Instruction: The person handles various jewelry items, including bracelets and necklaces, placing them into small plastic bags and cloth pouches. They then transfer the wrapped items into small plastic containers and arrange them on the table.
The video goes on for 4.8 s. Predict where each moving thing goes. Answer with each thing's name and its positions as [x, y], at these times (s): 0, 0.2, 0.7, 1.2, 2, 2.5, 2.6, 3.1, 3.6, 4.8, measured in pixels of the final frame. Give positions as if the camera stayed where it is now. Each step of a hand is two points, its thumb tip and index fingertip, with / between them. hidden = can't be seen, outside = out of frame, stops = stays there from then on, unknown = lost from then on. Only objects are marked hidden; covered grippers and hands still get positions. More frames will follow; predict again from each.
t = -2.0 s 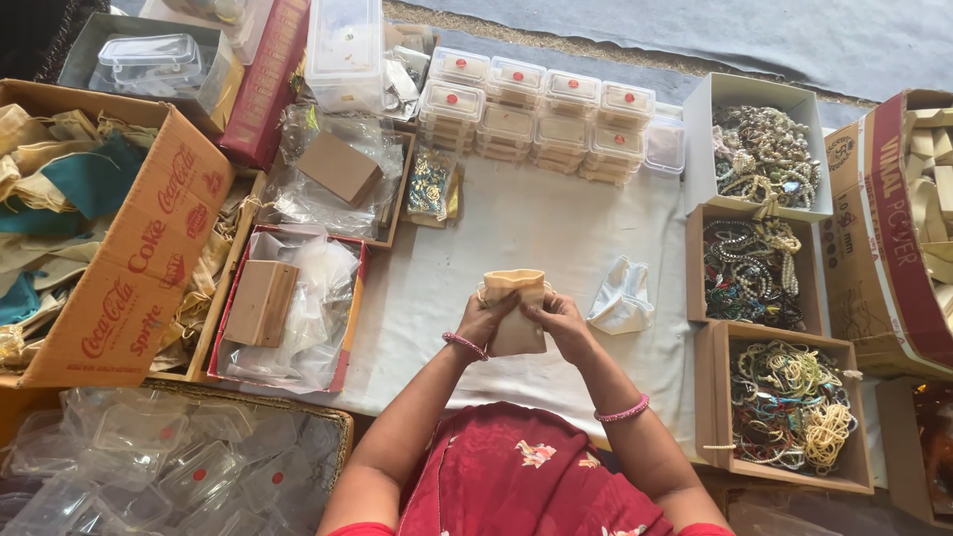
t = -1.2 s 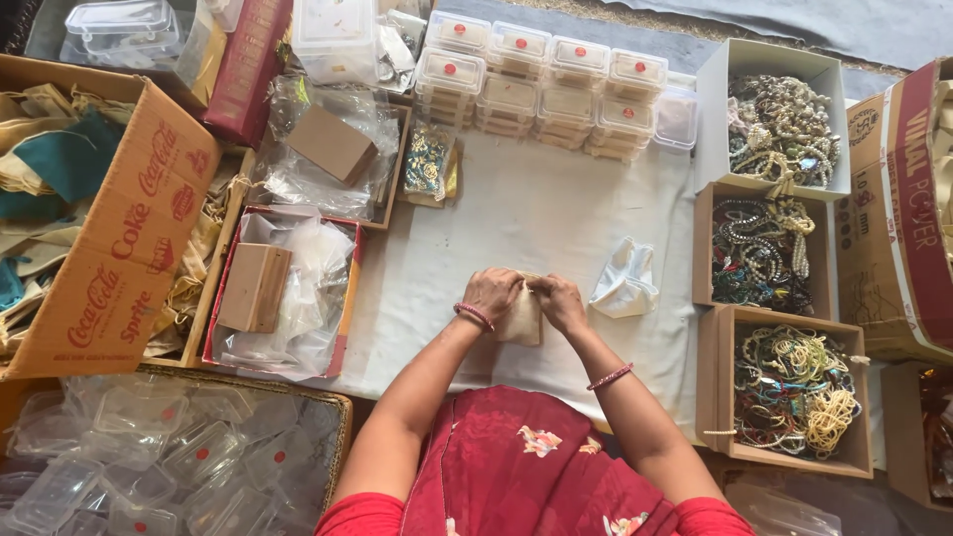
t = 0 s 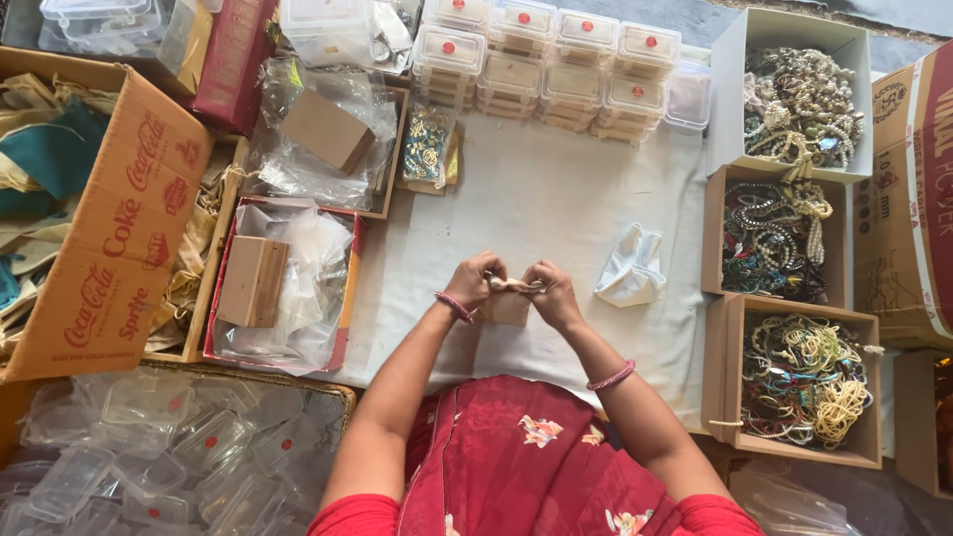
cream cloth pouch: [508, 299] [501, 299] [507, 296] [510, 299] [525, 247] [531, 261] [530, 259] [529, 304] [567, 276] [519, 278]
small clear plastic container with red sticker: hidden hidden hidden hidden hidden hidden [195, 448] [484, 274] [524, 277] [526, 257]
left hand: [511, 283]/[501, 274] [488, 286]/[489, 287] [494, 312]/[494, 299] [505, 311]/[490, 291] [264, 414]/[248, 412] [251, 473]/[236, 474] [216, 440]/[174, 465] [481, 270]/[461, 247] [518, 265]/[497, 245] [523, 300]/[506, 259]
right hand: [515, 288]/[525, 285] [516, 296]/[510, 288] [513, 295]/[517, 287] [516, 315]/[522, 289] [532, 240]/[525, 231] [539, 251]/[530, 243] [539, 252]/[530, 242] [544, 283]/[536, 261] [545, 303]/[550, 273] [521, 293]/[527, 270]

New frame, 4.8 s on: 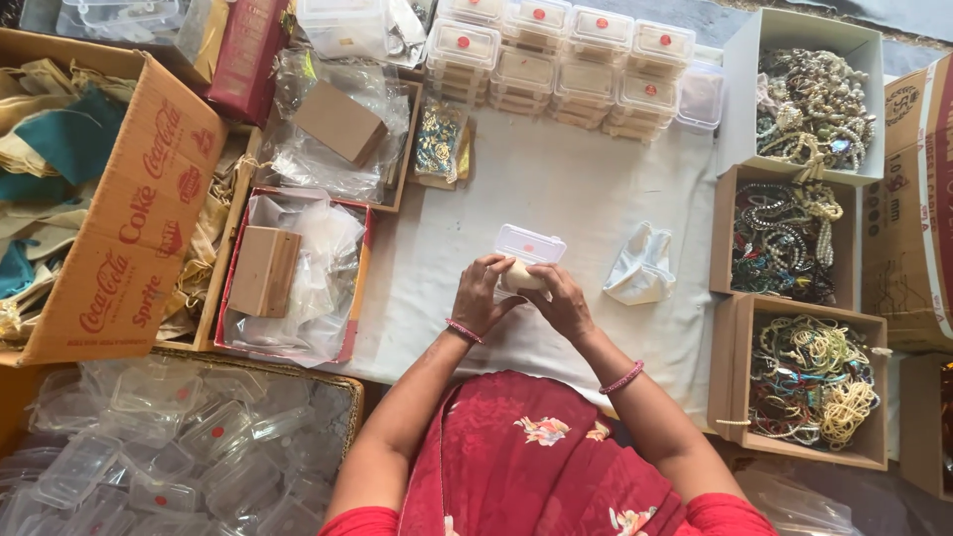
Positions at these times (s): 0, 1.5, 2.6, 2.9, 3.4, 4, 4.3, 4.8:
cream cloth pouch: [521, 277] [545, 288] [545, 283] [550, 285] [551, 279] [545, 279] hidden hidden
small clear plastic container with red sticker: [529, 256] [554, 275] [555, 268] [555, 269] [555, 266] [551, 278] [549, 284] [536, 301]
left hand: [525, 300]/[509, 257] [544, 304]/[539, 283] [547, 308]/[540, 254] [549, 308]/[538, 267] [552, 303]/[541, 273] [536, 297]/[539, 277] [536, 313]/[539, 286] [518, 326]/[523, 318]
right hand: [523, 292]/[530, 269] [559, 300]/[554, 286] [540, 292]/[540, 270] [543, 290]/[548, 272] [557, 279]/[552, 273] [549, 309]/[550, 282] [538, 321]/[550, 284] [542, 316]/[542, 298]

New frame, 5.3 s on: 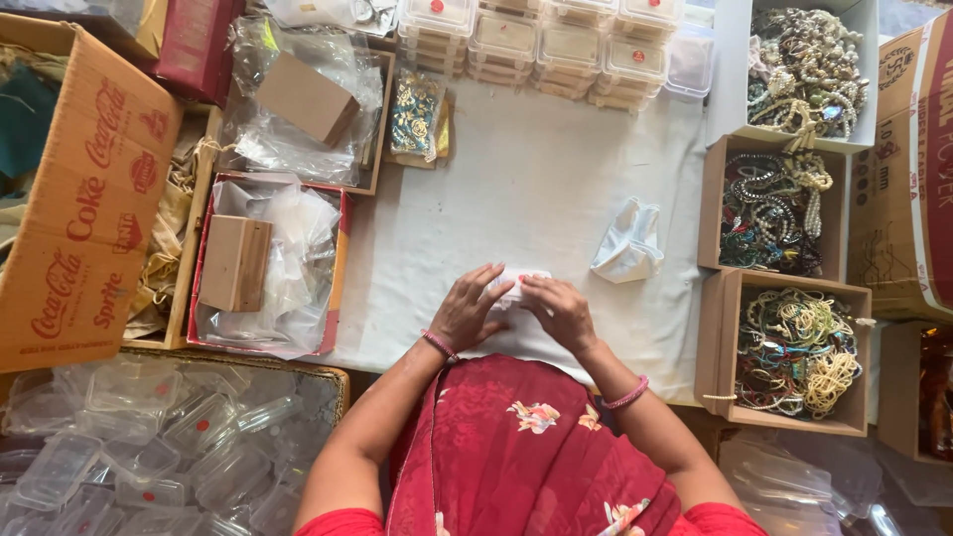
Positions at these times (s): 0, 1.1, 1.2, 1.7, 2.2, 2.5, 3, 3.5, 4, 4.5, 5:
small clear plastic container with red sticker: [518, 289] [521, 284] [519, 285] [516, 282] [516, 279] [515, 280] [515, 277] [514, 267] [543, 177] [523, 25] [526, 24]
left hand: [505, 322]/[506, 289] [512, 302]/[514, 270] [510, 303]/[514, 271] [512, 297]/[513, 270] [510, 291]/[508, 272] [511, 296]/[512, 270] [508, 290]/[509, 267] [508, 271]/[505, 253] [507, 265]/[487, 219] [509, 261]/[492, 220] [519, 262]/[507, 219]
right hand: [525, 304]/[523, 287] [529, 303]/[533, 258] [529, 303]/[530, 261] [531, 294]/[527, 274] [532, 295]/[526, 273] [531, 296]/[525, 271] [528, 292]/[525, 268] [532, 279]/[530, 259] [566, 193]/[563, 167] [536, 44]/[520, 22] [509, 236]/[511, 233]

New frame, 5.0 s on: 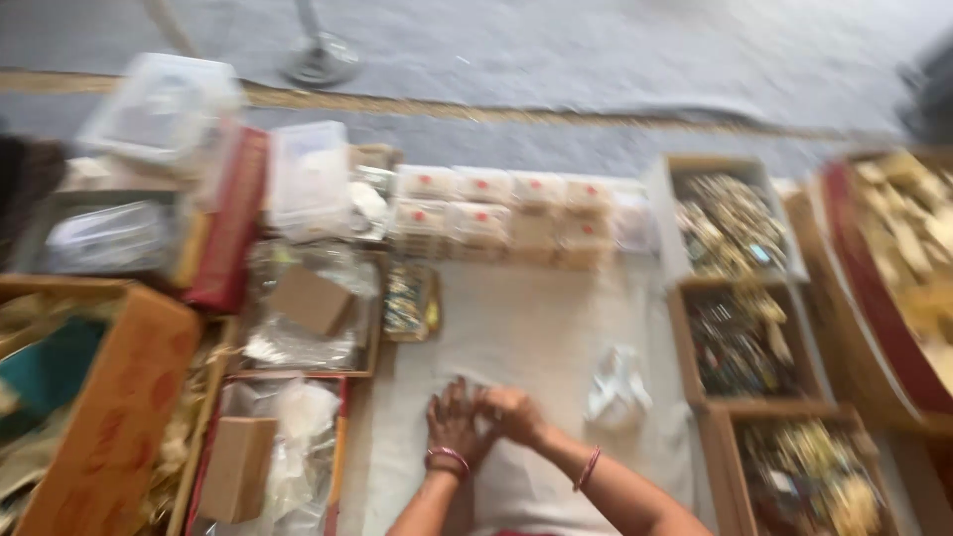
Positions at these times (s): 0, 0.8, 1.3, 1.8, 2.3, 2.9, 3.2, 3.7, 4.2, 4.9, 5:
white bead necklace: hidden hidden hidden hidden [893, 490] [640, 417] [521, 434] [502, 450] [561, 401] [530, 414] [531, 416]
green bead necklace: hidden hidden hidden hidden hidden [640, 491] [530, 458] stops
pale blue-white wiping cloth: [618, 387] [618, 387] [618, 387] [618, 387] [618, 387] [618, 387] [596, 374] [493, 386] [521, 401] [597, 363] [612, 360]
left hand: [495, 424]/[476, 382] [483, 424]/[465, 381] [487, 421]/[468, 379] [486, 418]/[468, 378] [490, 427]/[473, 383] [505, 368]/[519, 372] [476, 406]/[469, 397] [477, 423]/[474, 418] [512, 453]/[508, 440] [487, 440]/[479, 434] [489, 436]/[478, 435]
right hand: [478, 403]/[480, 400] [762, 453]/[760, 445] [789, 463]/[817, 466] [798, 456]/[797, 447] [916, 485]/[913, 471] [665, 399]/[664, 379] [576, 403]/[590, 366] [522, 418]/[500, 405] [555, 422]/[539, 408] [607, 394]/[595, 374] [618, 383]/[607, 369]

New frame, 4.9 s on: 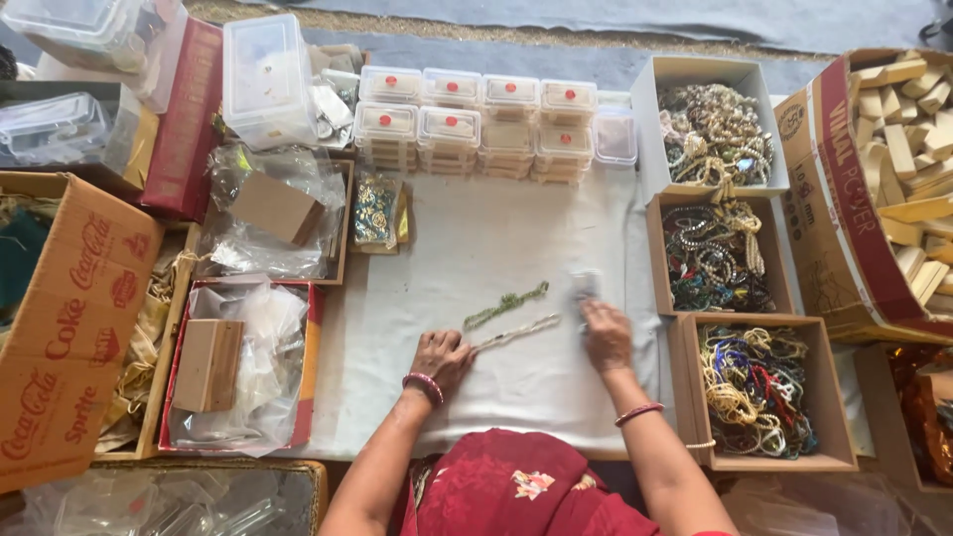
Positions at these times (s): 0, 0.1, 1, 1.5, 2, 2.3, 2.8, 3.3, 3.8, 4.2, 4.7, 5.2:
white bead necklace: [515, 333] [516, 336] [529, 334] [520, 319] [508, 299] [521, 323] [510, 316] [514, 317] [496, 307] [502, 336] [511, 328] [535, 332]
pale blue-white wiping cloth: [585, 290] [601, 288] [588, 303] [506, 304] [603, 312] stops
left hand: [472, 357]/[465, 352] [475, 355]/[464, 353] [500, 346]/[491, 337] [498, 318]/[501, 306] [509, 293]/[515, 275] [497, 290]/[516, 275] [450, 282]/[490, 261] [503, 298]/[496, 268] [503, 321]/[486, 273] [501, 329]/[491, 289] [483, 313]/[476, 307] [230, 265]/[235, 261]
right hand: [594, 319]/[583, 300] [605, 309]/[595, 296] [691, 270]/[708, 240] [523, 327]/[521, 293] [509, 327]/[504, 301] [530, 307]/[527, 313] [515, 322]/[512, 334] [518, 327]/[518, 321] [510, 329]/[508, 321] [513, 354]/[494, 320] [519, 336]/[512, 320] [545, 332]/[538, 317]

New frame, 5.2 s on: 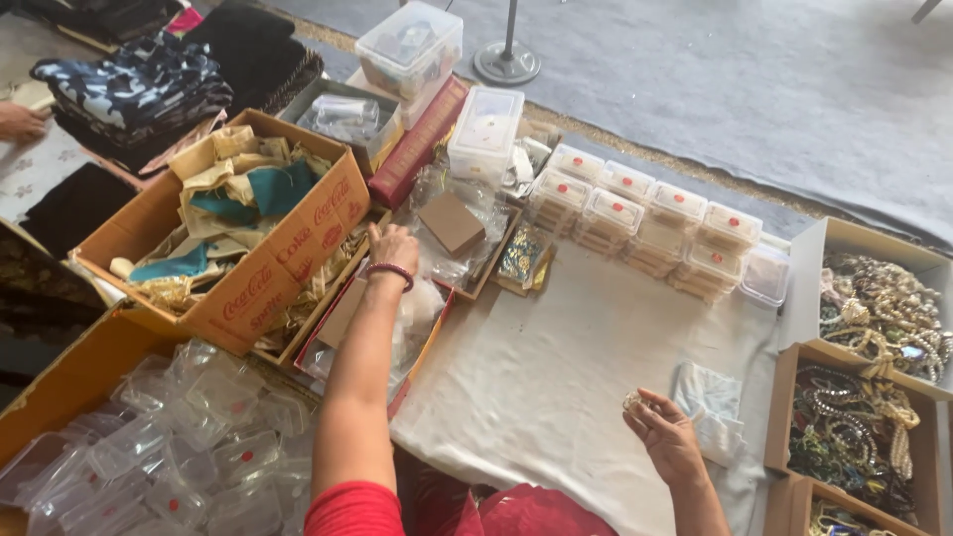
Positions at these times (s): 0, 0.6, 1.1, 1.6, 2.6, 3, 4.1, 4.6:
white bead necklace: [633, 404] [628, 398] [600, 423] [609, 425] [608, 408] [599, 388] stops
small clear plastic bag: hidden [626, 366] [591, 383] [610, 401] [608, 400] [599, 383] stops
left hand: [411, 244]/[413, 243] [619, 346]/[613, 336] [582, 365]/[577, 362] [431, 355]/[423, 356] [622, 432]/[623, 369] [600, 394]/[596, 373] [607, 404]/[606, 375] [615, 403]/[606, 358]
right hand: [644, 406]/[641, 391] [651, 377]/[633, 379] [608, 397]/[605, 398] [618, 398]/[615, 395] [604, 396]/[609, 405] [612, 379]/[620, 378] [610, 385]/[625, 384] [601, 374]/[601, 358]

